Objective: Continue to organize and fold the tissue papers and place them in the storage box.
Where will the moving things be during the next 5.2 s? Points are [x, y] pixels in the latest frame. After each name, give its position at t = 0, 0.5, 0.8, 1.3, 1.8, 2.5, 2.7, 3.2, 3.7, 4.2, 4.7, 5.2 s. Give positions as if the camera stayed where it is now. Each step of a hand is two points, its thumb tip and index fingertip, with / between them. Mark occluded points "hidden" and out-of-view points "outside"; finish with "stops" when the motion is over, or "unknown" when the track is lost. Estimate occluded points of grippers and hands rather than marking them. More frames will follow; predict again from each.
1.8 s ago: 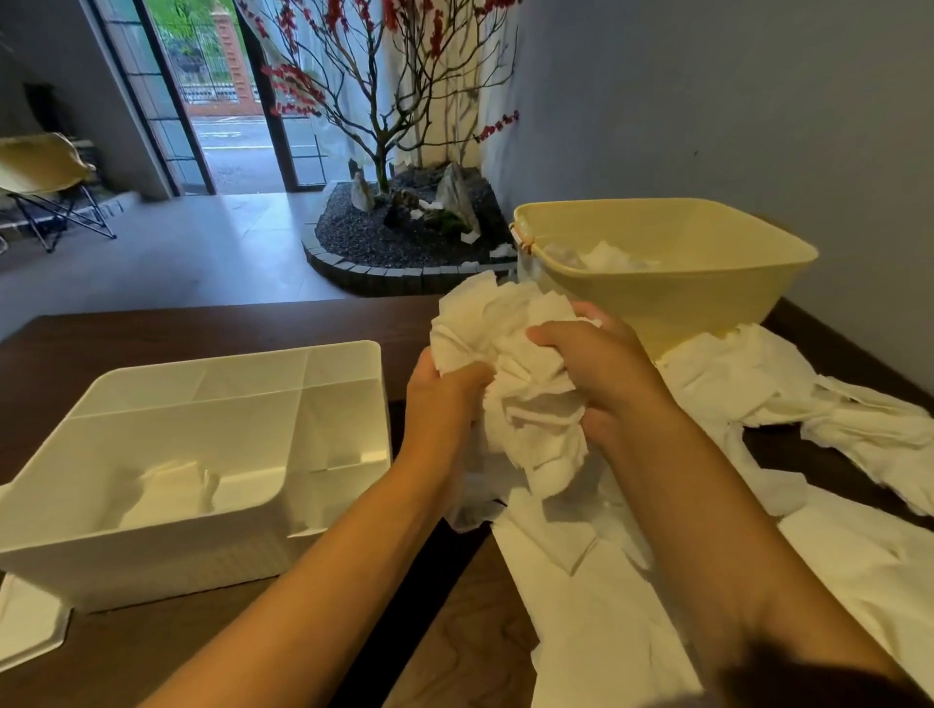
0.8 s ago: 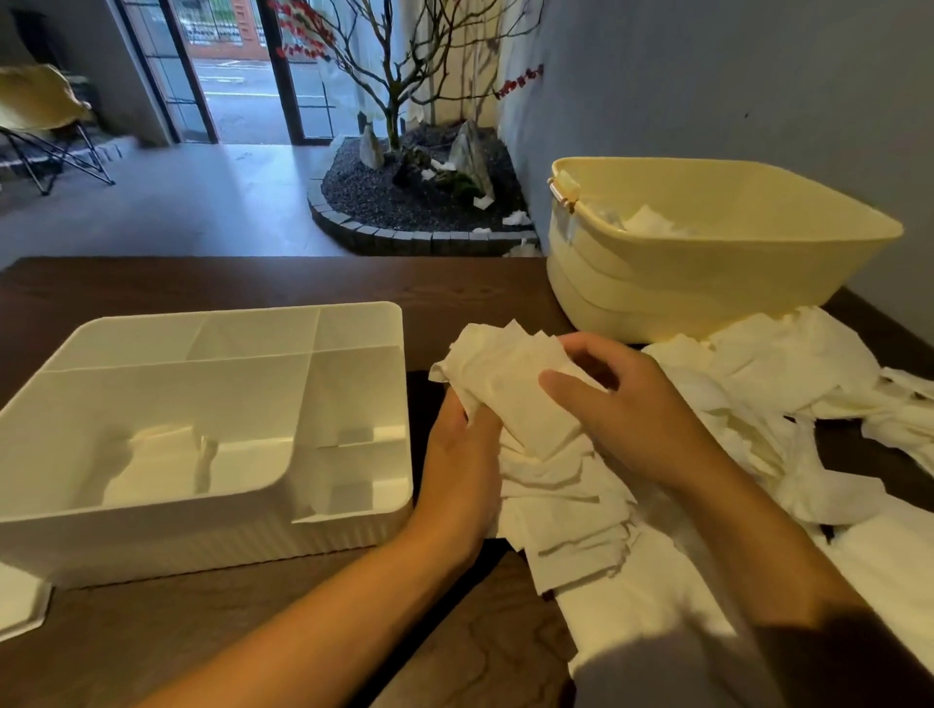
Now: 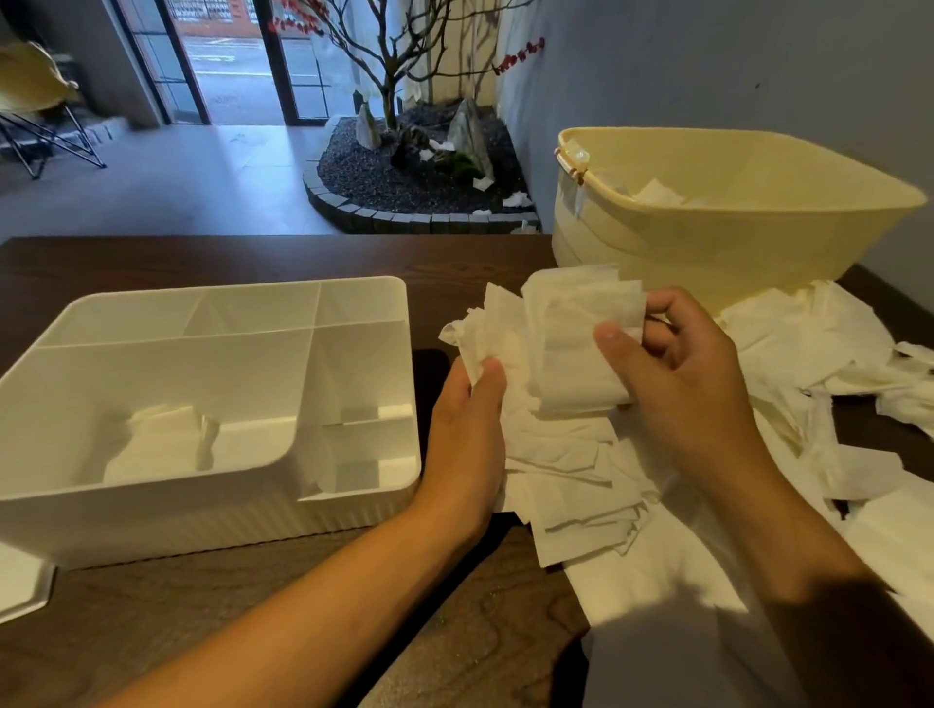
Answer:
stack of white tissue papers: [562, 372] [562, 366] [592, 333] [568, 363] [576, 376] [597, 352] [577, 357] [562, 362] [587, 371] [587, 331] [598, 338] [625, 333]
left hand: [494, 356]/[512, 332] [493, 357]/[513, 334] [497, 356]/[518, 333] [495, 360]/[515, 335] [508, 371]/[515, 344] [559, 286]/[549, 361] [580, 307]/[586, 310] [524, 292]/[533, 284] [529, 302]/[552, 287] [555, 323]/[579, 325] [560, 350]/[596, 326] [575, 394]/[603, 336]
right hand: [601, 324]/[611, 308] [575, 378]/[593, 298] [627, 329]/[628, 294] [589, 382]/[582, 302] [616, 374]/[624, 262] [601, 355]/[640, 247] [581, 374]/[611, 256] [580, 375]/[600, 264] [583, 379]/[592, 347] [586, 322]/[600, 394] [614, 316]/[590, 317] [641, 312]/[651, 288]

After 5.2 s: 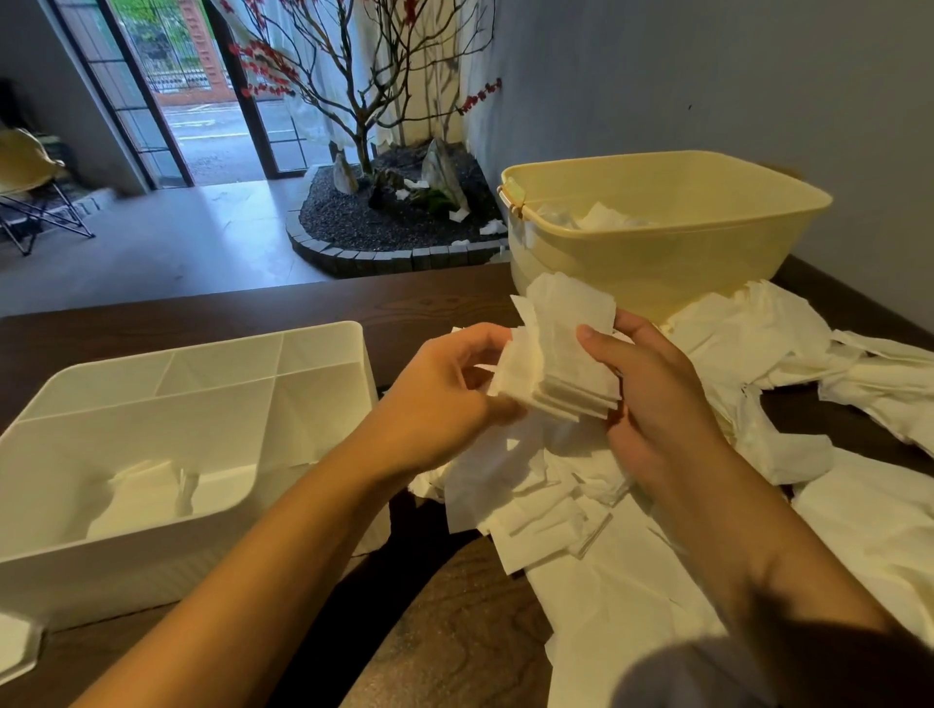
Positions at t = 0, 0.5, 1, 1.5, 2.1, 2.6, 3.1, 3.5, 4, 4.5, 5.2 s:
stack of white tissue papers: [562, 350] [560, 379] [513, 334] [519, 357] [538, 396] [519, 391] [455, 354] [477, 371] [499, 402] [508, 388] [559, 379]
left hand: [521, 412]/[540, 356] [547, 383]/[558, 345] [488, 333]/[497, 320] [475, 307]/[518, 345] [520, 359]/[529, 389] [518, 412]/[536, 352] [450, 351]/[461, 335] [467, 355]/[497, 330] [467, 346]/[488, 347] [462, 372]/[485, 365] [528, 375]/[543, 369]
right hand: [576, 329]/[584, 307] [573, 340]/[575, 316] [557, 332]/[540, 333] [557, 310]/[531, 312] [571, 337]/[559, 304] [543, 367]/[573, 261] [518, 506]/[454, 421] [503, 443]/[485, 442] [536, 344]/[509, 348] [539, 345]/[521, 332] [575, 321]/[577, 310]

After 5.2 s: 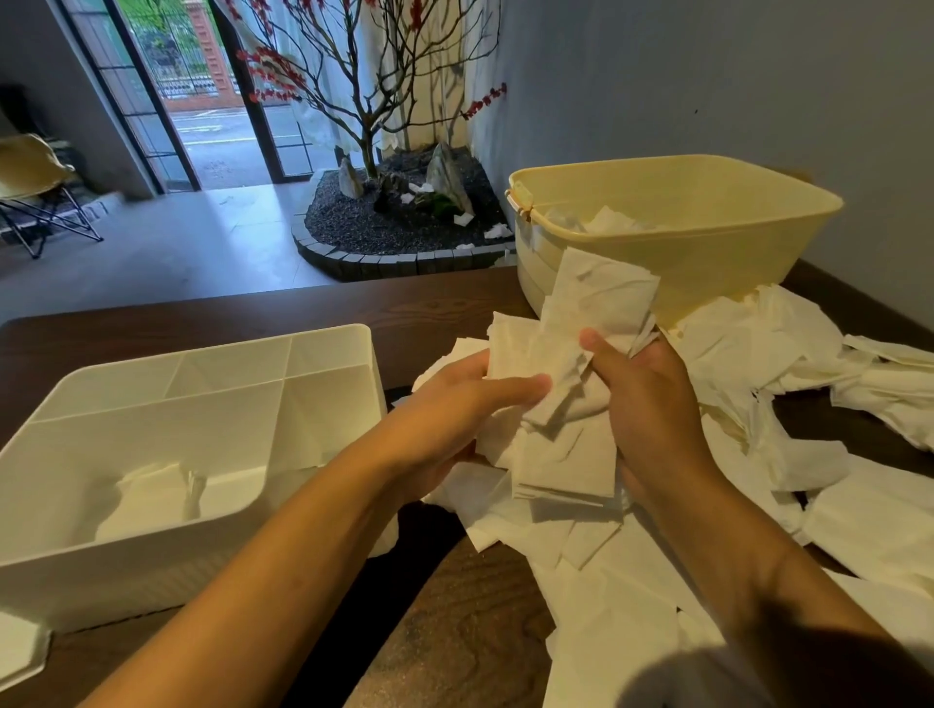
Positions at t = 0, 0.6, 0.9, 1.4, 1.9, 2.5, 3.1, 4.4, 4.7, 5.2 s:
stack of white tissue papers: [569, 382] [568, 380] [559, 374] [564, 373] [562, 361] [562, 398] [592, 382] [613, 356] [603, 340] [567, 311]
left hand: [538, 378]/[553, 372] [547, 377]/[552, 369] [563, 420]/[563, 376] [533, 356]/[556, 358] [545, 401]/[547, 356] [568, 419]/[585, 382] [599, 425]/[615, 406] [588, 404]/[622, 400] [573, 383]/[608, 378] [519, 394]/[528, 385]
right hand: [585, 325]/[587, 314] [592, 318]/[596, 318] [581, 316]/[588, 300] [578, 313]/[583, 299] [577, 318]/[586, 304] [583, 333]/[566, 321] [633, 275]/[624, 295] [675, 132]/[668, 149] [662, 93]/[654, 111] outside

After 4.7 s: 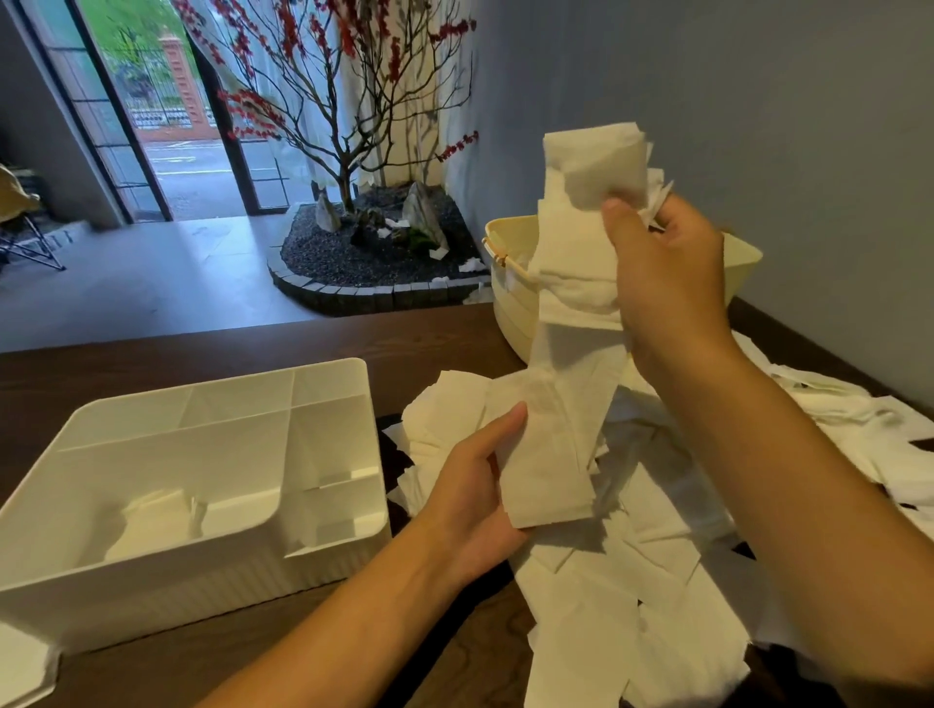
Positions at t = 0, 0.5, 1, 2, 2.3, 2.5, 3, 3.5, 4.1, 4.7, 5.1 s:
stack of white tissue papers: [569, 372] [539, 350] [483, 470] [467, 559] [479, 555] [475, 536] [483, 529] [484, 515] [490, 513] [492, 526] [495, 512]
left hand: [546, 409]/[575, 405] [500, 419]/[508, 411] [444, 461]/[459, 457] [444, 472]/[474, 465] [456, 474]/[485, 463] [447, 465]/[477, 452] [454, 474]/[477, 452] [452, 481]/[477, 457] [478, 493]/[485, 486] [462, 456]/[491, 470] [440, 410]/[500, 432]
right hand: [607, 184]/[601, 198] [596, 110]/[584, 126] [486, 327]/[476, 326] [480, 569]/[455, 424] [509, 534]/[469, 413] [518, 516]/[484, 413] [521, 478]/[521, 497] [567, 345]/[540, 364] [559, 365]/[548, 403] [478, 485]/[467, 419] [482, 470]/[494, 441]

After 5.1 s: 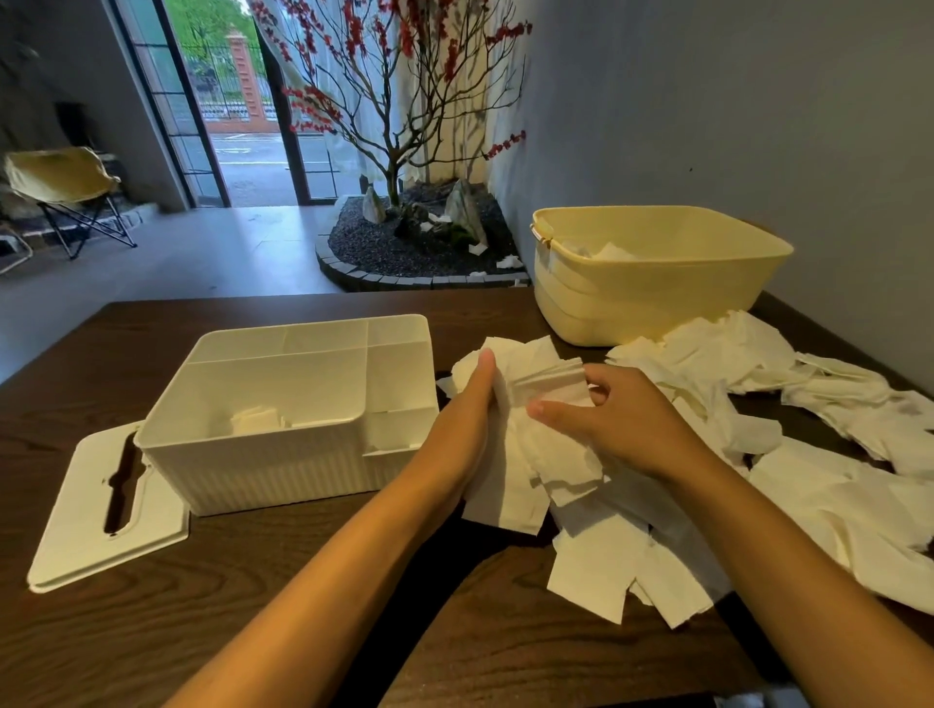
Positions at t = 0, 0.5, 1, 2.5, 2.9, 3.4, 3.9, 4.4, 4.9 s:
stack of white tissue papers: [533, 438] [506, 428] [433, 495] [404, 495] [405, 504] [390, 528] [377, 520] [372, 539] [374, 559]
left hand: [494, 352]/[541, 375] [521, 399]/[525, 370] [422, 514]/[468, 370] [384, 517]/[355, 458] [375, 531]/[370, 475] [391, 546]/[357, 505] [381, 550]/[349, 489] [364, 551]/[351, 521] [387, 550]/[420, 515]
right hand: [525, 401]/[535, 385] [514, 405]/[528, 414] [426, 518]/[467, 379] [417, 525]/[429, 436] [423, 547]/[421, 436] [410, 549]/[420, 505] [385, 543]/[385, 479] [432, 517]/[422, 485] [382, 447]/[382, 442]

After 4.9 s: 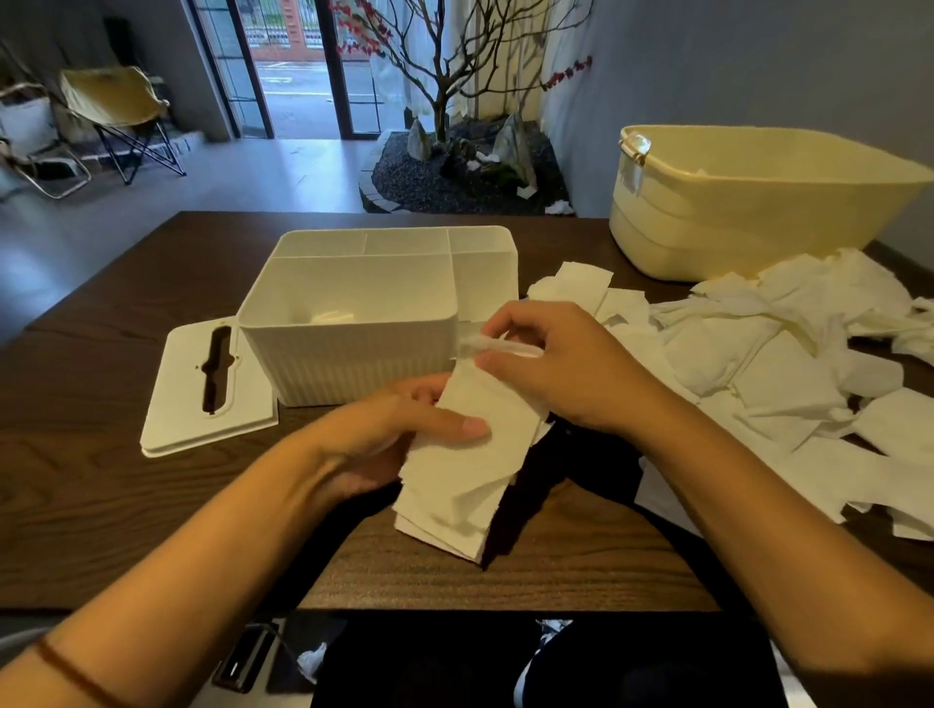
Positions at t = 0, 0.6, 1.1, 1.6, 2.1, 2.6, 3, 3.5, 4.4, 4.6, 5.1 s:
stack of white tissue papers: [467, 453] [496, 436] [504, 440] [512, 433] [504, 461] [493, 479] [457, 445] [456, 455] [499, 415] [499, 409] [503, 405]
left hand: [483, 444]/[514, 415] [509, 410]/[537, 388] [517, 397]/[534, 392] [430, 354]/[450, 377] [488, 424]/[468, 448] [453, 409]/[427, 461] [473, 405]/[451, 429] [466, 462]/[420, 488] [452, 428]/[443, 386] [469, 423]/[467, 384] [470, 429]/[457, 362]
right hand: [476, 346]/[475, 341] [445, 313]/[437, 292] [497, 210]/[491, 191] [500, 310]/[493, 279] [531, 346]/[539, 346] [531, 440]/[561, 487] [486, 477]/[490, 516] [472, 423]/[498, 411] [537, 438]/[536, 364] [524, 430]/[522, 360] [522, 437]/[528, 341]

